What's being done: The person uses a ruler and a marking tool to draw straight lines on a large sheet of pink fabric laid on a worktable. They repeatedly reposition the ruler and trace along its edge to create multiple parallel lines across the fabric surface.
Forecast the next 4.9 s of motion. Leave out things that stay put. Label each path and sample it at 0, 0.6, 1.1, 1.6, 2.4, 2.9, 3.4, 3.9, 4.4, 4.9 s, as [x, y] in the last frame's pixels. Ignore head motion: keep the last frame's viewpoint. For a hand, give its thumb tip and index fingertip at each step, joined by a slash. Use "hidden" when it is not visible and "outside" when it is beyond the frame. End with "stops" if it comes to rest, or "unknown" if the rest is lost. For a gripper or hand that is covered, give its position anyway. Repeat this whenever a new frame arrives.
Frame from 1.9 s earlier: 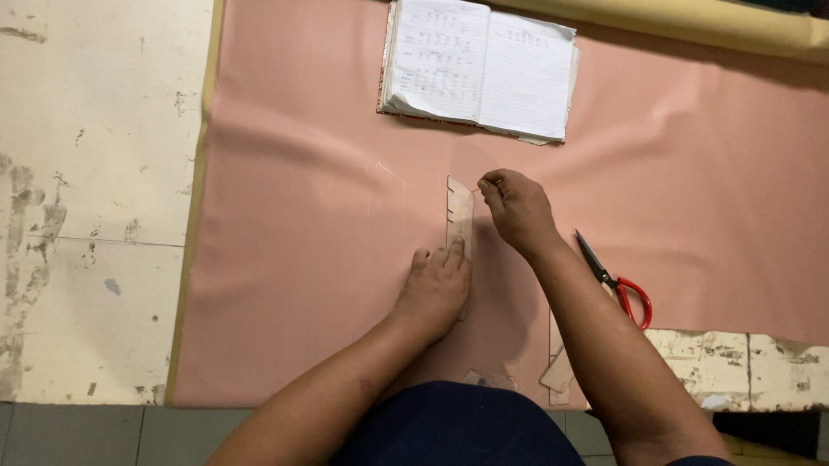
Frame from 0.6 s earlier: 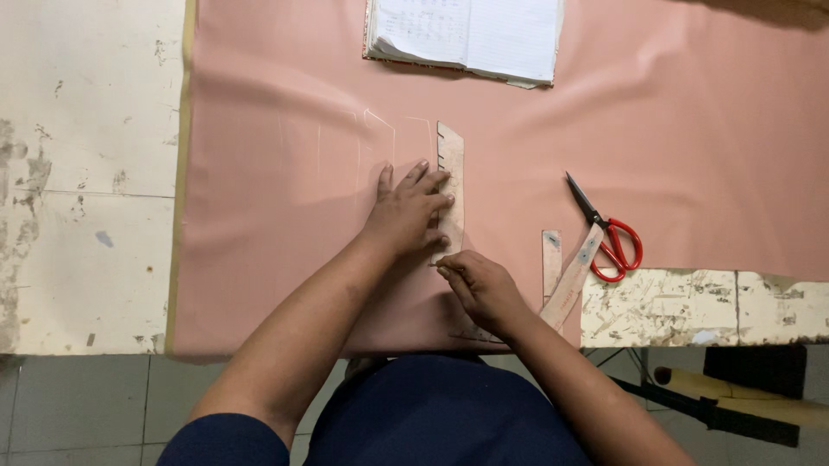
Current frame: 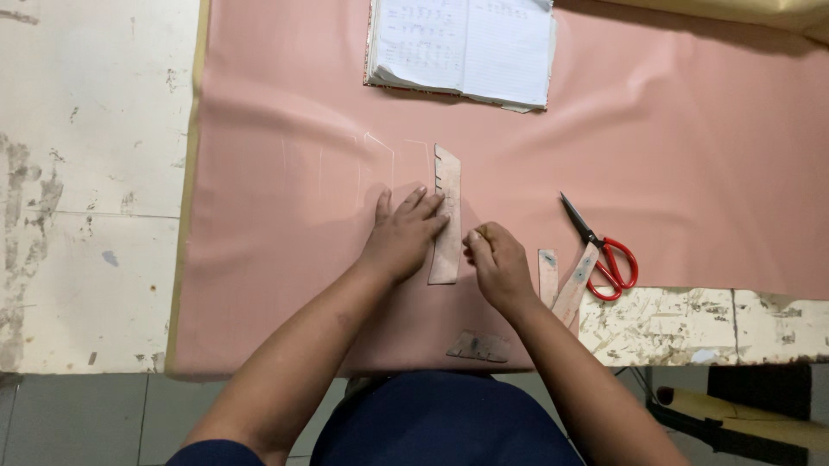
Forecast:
curved notched cardboard template ruler: [447, 214] [500, 209] [472, 215] [461, 210] [464, 207] [465, 209] [465, 209] [465, 210] [466, 208] [469, 196]
thin marking tool: [466, 241] [489, 244] [507, 246] [486, 253] [488, 253] [488, 255] [488, 255] [488, 256] [480, 224] [471, 191]
left hand: [427, 231]/[444, 218] [454, 233]/[462, 227] [441, 246]/[450, 215] [441, 258]/[443, 215] [445, 264]/[450, 215] [447, 265]/[450, 216] [447, 266]/[451, 217] [448, 262]/[451, 216] [469, 270]/[464, 239] [484, 278]/[472, 256]
right hand: [471, 238]/[466, 240] [514, 250]/[492, 253] [485, 250]/[487, 244] [469, 265]/[476, 236] [474, 266]/[477, 235] [475, 266]/[477, 235] [476, 267]/[477, 235] [475, 266]/[478, 236] [491, 212]/[491, 208] [462, 219]/[464, 220]

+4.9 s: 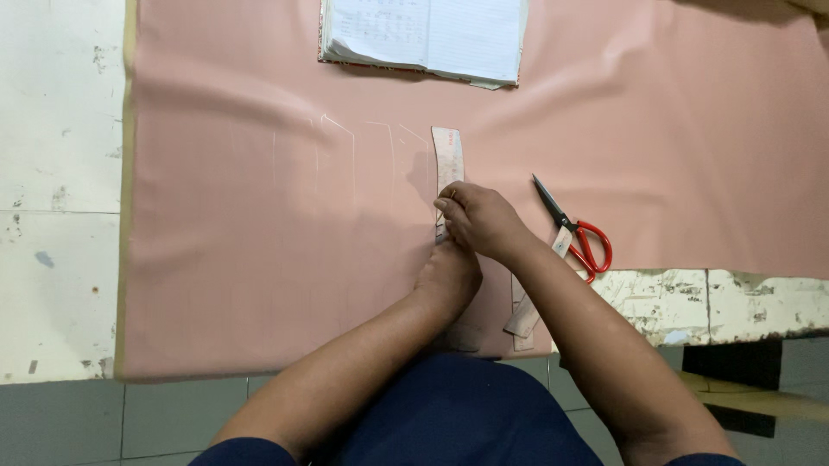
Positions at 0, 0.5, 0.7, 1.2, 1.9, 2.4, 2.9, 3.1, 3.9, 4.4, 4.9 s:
curved notched cardboard template ruler: [449, 179] [453, 198] [455, 197] [451, 197] [448, 194] [448, 193] [449, 195] [450, 196] [449, 196] [412, 179] [378, 157]
thin marking tool: [449, 173] [438, 137] [441, 131] [466, 143] [459, 256] [438, 269] [440, 252] [444, 231] [447, 216] hidden hidden
straight cardboard strip with blue spot: [519, 295] [519, 295] [519, 295] [519, 295] [519, 295] [519, 295] [519, 295] [519, 295] [519, 295] [519, 295] [549, 304]
tapered cardboard strip with blue spot: [530, 308] [530, 308] [530, 308] [530, 308] [530, 308] [530, 308] [530, 308] [530, 308] [530, 308] [556, 301] [630, 325]
left hand: [465, 262]/[453, 240] [465, 255]/[459, 242] [462, 255]/[460, 247] [449, 246]/[453, 222] [444, 250]/[446, 204] [437, 226]/[445, 205] [437, 220]/[447, 206] [432, 211]/[448, 207] [432, 216]/[447, 208] [433, 236]/[409, 184] [383, 206]/[358, 180]
right hand: [438, 203]/[442, 204] [440, 133]/[444, 131] [442, 125]/[446, 126] [472, 144]/[474, 143] [469, 260]/[471, 254] [445, 270]/[447, 263] [447, 249]/[451, 242] [452, 233]/[457, 228] [457, 218]/[459, 215] [531, 237]/[536, 218] [502, 266]/[505, 241]

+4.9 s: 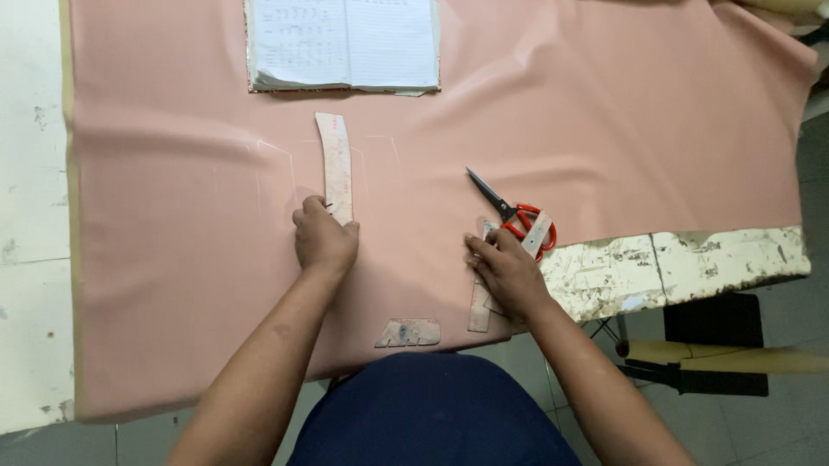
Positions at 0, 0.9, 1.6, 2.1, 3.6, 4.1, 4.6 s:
curved notched cardboard template ruler: [337, 175] [508, 208] [487, 200] [424, 204] [420, 192] stops
straight cardboard strip with blue spot: [482, 282] [486, 301] stops
left hand: [349, 220]/[321, 199] [381, 258]/[373, 219] [371, 236]/[360, 193] [379, 231]/[367, 193] [400, 225]/[413, 205] [396, 226]/[410, 207] [401, 234]/[409, 210]
right hand: [470, 262]/[469, 238] [507, 237]/[518, 225] [496, 224]/[493, 216] [435, 221]/[443, 210] [435, 245]/[438, 210] stops

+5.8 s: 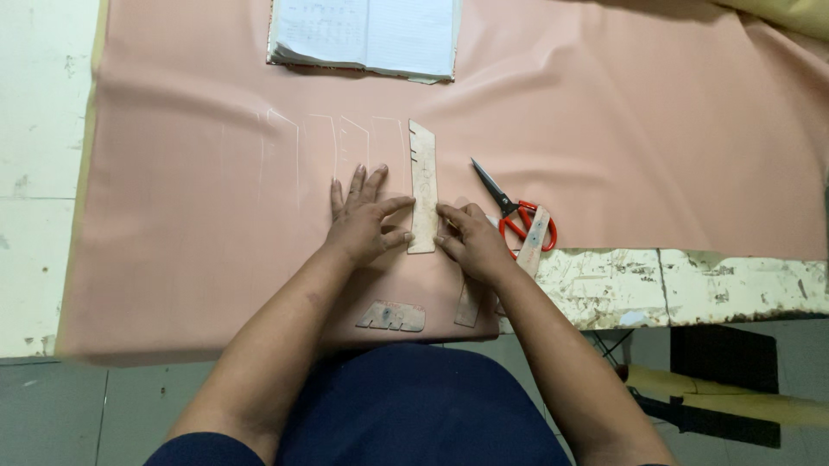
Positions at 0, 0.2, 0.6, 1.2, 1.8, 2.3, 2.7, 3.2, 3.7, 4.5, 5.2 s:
thin marking tool: [447, 224] [446, 224] [449, 231] [451, 230] [452, 233] [422, 199] [422, 182] [431, 167] [430, 146] [451, 145] [453, 261]
left hand: [413, 240]/[413, 202] [408, 224]/[415, 202] [406, 221]/[415, 209] [409, 234]/[415, 210] [417, 248]/[424, 225] [439, 254]/[431, 220] [441, 256]/[439, 237] [445, 251]/[447, 222] [441, 252]/[445, 225] [444, 252]/[445, 233] [426, 244]/[436, 218]
right hand: [438, 240]/[438, 206] [437, 241]/[440, 208] [434, 251]/[440, 212] [437, 252]/[441, 212] [441, 252]/[445, 221] [424, 193]/[428, 194] [422, 184]/[426, 183] [431, 162]/[436, 160] [430, 144]/[435, 143] [449, 135]/[455, 135] [459, 262]/[460, 259]

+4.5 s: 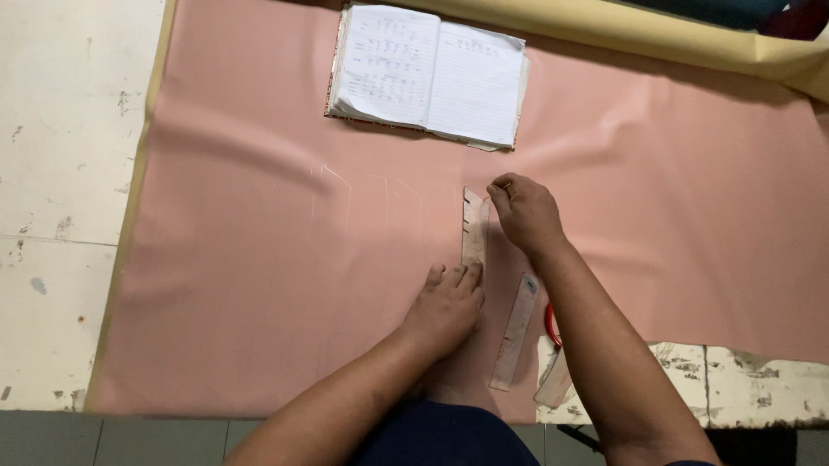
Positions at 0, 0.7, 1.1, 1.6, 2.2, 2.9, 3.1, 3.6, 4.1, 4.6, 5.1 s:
thin marking tool: [488, 195] [482, 318] [454, 319] [452, 306] hidden hidden hidden hidden hidden hidden hidden
tapered cardboard strip with blue spot: [556, 378] [556, 378] [556, 378] [556, 378] [556, 378] [556, 378] hidden hidden hidden hidden [605, 376]
left hand: [472, 306]/[474, 285] [452, 294]/[466, 268] [445, 298]/[461, 266] [453, 271]/[464, 269] [424, 265]/[422, 227] [380, 260]/[371, 220] [384, 269]/[375, 230] [403, 288]/[390, 249] [402, 278]/[386, 237] [372, 290]/[358, 249] [387, 322]/[367, 280]
right hand: [489, 186]/[493, 185] [488, 321]/[488, 317] [467, 328]/[466, 321] [456, 306]/[459, 299] [592, 288]/[598, 273] [599, 267]/[619, 258] [609, 204]/[626, 185] [612, 81]/[643, 40] [603, 29]/[610, 20] [605, 107]/[624, 86] [519, 340]/[524, 309]

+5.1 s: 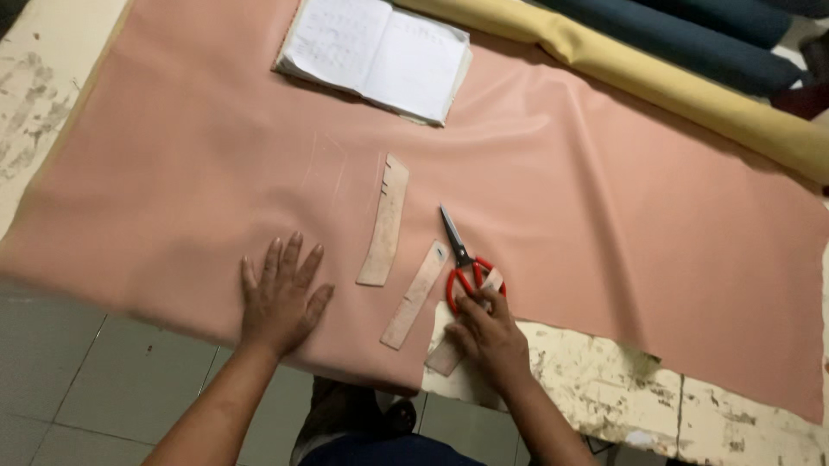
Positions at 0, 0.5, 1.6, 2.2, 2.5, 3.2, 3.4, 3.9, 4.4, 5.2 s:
curved notched cardboard template ruler: [387, 221] [387, 221] [387, 221] [387, 221] [387, 221] [404, 221] [375, 216] [467, 248] [446, 234] [429, 228]
thin marking tool: hidden hidden hidden hidden hidden hidden [425, 243] [516, 242] hidden hidden
red-handled scissors: [464, 261] [464, 261] [486, 267] [582, 306] stops
straight cardboard strip with blue spot: [416, 295] [416, 295] [416, 295] [416, 295] [411, 295] [487, 298] stops
tapered cardboard strip with blue spot: [462, 330] [476, 327] [528, 292] [542, 344] [550, 372] stops
left hand: [329, 288]/[318, 245] [336, 255]/[322, 213] [352, 288]/[353, 251] [362, 315]/[368, 274] [361, 315]/[359, 266] [370, 312]/[393, 278] [373, 309]/[394, 276] [366, 293]/[369, 265] [399, 267]/[416, 249] [396, 254]/[417, 249]
right hand: [453, 327]/[463, 298] [466, 300]/[479, 265] [496, 296]/[516, 286] [523, 310]/[536, 305] [403, 286]/[410, 262] [414, 247]/[434, 237] [397, 244]/[418, 241] [494, 242]/[502, 229] [439, 288]/[455, 257] [428, 281]/[442, 249]

